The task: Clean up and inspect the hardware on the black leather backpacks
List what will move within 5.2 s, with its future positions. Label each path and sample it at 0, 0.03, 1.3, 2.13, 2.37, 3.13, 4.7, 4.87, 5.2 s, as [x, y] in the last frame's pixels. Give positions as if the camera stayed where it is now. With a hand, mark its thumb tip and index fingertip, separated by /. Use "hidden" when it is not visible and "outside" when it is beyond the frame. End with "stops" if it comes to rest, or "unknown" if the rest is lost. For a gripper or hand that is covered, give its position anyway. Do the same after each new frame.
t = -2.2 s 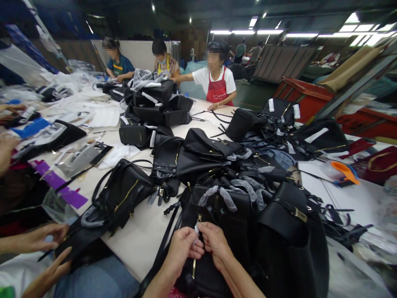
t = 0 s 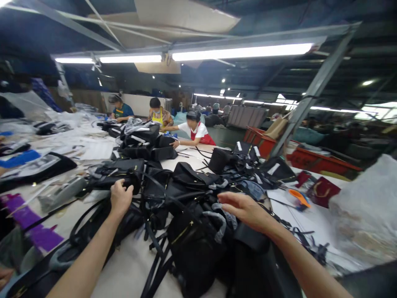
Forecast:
black leather backpack: [118, 175] [118, 180] [131, 184] stops
black leather backpack: [194, 247] [194, 247] [207, 246] [199, 278] [207, 281] outside hidden [233, 281] [219, 278]
black leather backpack: [99, 236] [99, 236] [99, 236] [99, 236] [99, 236] [99, 236] [160, 256] [162, 258] [130, 272]
left hand: [133, 185]/[129, 181] [139, 190]/[137, 187] [176, 241]/[177, 232] [152, 278]/[164, 264] [176, 279]/[187, 270] [220, 280]/[220, 260] [128, 295]/[140, 268] [138, 278]/[146, 265] [144, 215]/[146, 212]
right hand: [222, 206]/[215, 199] [227, 215]/[220, 210] [221, 284]/[220, 270] [222, 274]/[232, 290] [231, 285]/[231, 289] unknown

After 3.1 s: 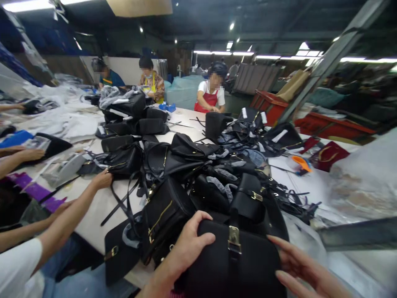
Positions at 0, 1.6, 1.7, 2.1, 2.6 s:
black leather backpack: [231, 263] hidden [225, 239] [212, 239] [212, 244]
black leather backpack: [164, 219] [162, 218] [162, 221] [129, 240] [215, 190]
left hand: [212, 241]/[213, 224] [133, 250]/[143, 229] [134, 241]/[143, 230] [124, 193]/[128, 188] [182, 168]/[183, 149]

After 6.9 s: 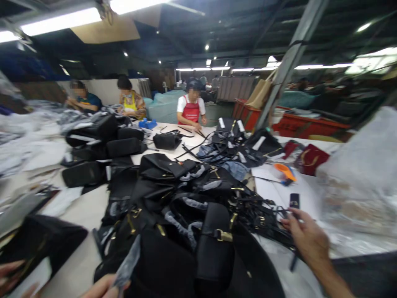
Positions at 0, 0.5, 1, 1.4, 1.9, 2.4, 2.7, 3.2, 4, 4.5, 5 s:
black leather tag with strap: [294, 203] outside outside outside outside outside outside outside outside outside outside
right hand: [287, 216]/[286, 211] outside outside outside outside outside outside outside outside outside outside

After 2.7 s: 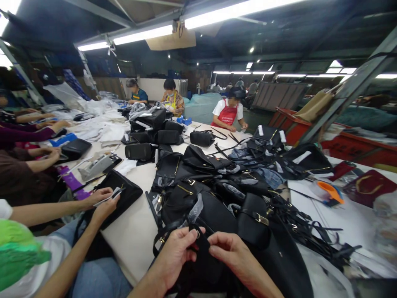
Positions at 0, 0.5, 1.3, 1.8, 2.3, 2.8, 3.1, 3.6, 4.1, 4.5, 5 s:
black leather tag with strap: [200, 240] [198, 237] [196, 241] [193, 236] [197, 238] [197, 239] [201, 240] [198, 236] [197, 236] [203, 234] [208, 238]
left hand: [200, 230]/[205, 235] [206, 239]/[204, 242] [206, 257]/[201, 247] [203, 248]/[200, 242] [204, 249]/[201, 245] [200, 249]/[198, 245] [202, 244]/[204, 245] [203, 239]/[203, 238] [209, 246]/[204, 241] [211, 252]/[210, 240] [210, 242]/[201, 240]
right hand: [206, 250]/[205, 254] [202, 245]/[208, 253] [205, 261]/[205, 258] [203, 242]/[212, 246] [200, 242]/[207, 247] [199, 248]/[203, 250] [206, 248]/[208, 249] [205, 243]/[201, 244] [202, 246]/[206, 252] [212, 247]/[214, 246] [223, 253]/[220, 246]

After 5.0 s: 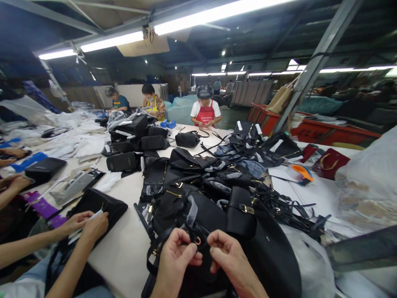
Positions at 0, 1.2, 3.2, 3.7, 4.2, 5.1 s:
black leather backpack: [187, 220] [191, 222] [227, 254] [223, 235] [216, 216] [214, 216]
black leather tag with strap: [198, 242] [217, 237] [191, 235] [191, 235] hidden hidden
left hand: [199, 246]/[190, 245] [191, 237]/[188, 232] [238, 164]/[213, 177] [236, 170]/[230, 174] [232, 216]/[220, 226] [233, 207]/[224, 214]
right hand: [212, 253]/[209, 247] [228, 245]/[227, 251] unknown

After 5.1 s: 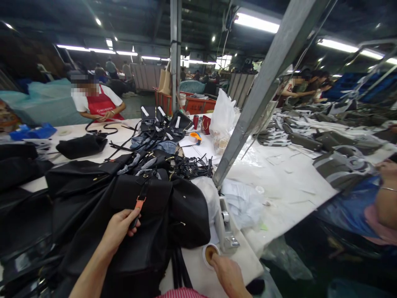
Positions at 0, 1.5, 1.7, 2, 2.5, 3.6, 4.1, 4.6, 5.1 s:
black leather backpack: [127, 232] [126, 236] [125, 238] [125, 243] [122, 245] [119, 249] [131, 243] [117, 250] [128, 245]
black leather tag with strap: [69, 254] [69, 254] [69, 254] [69, 254] [69, 254] [69, 254] [69, 254] [69, 254] [93, 285]
piece of white tissue paper: hidden [220, 227] [219, 228] [177, 231] [159, 246] [143, 274] [171, 223] [166, 217] [177, 232]
left hand: [144, 207]/[141, 218] [141, 210]/[140, 220] [141, 215]/[144, 223] [141, 224]/[146, 229] [140, 230]/[147, 239] [138, 240]/[135, 259] [143, 258]/[134, 274] [129, 245]/[138, 257] [148, 226]/[149, 236]
right hand: [217, 259]/[212, 261] [223, 233]/[223, 237] [214, 237]/[213, 231] [170, 240]/[173, 233] [161, 246]/[158, 241] [142, 273]/[139, 273] [163, 211]/[161, 209] [153, 206]/[155, 210] [175, 222]/[169, 223]

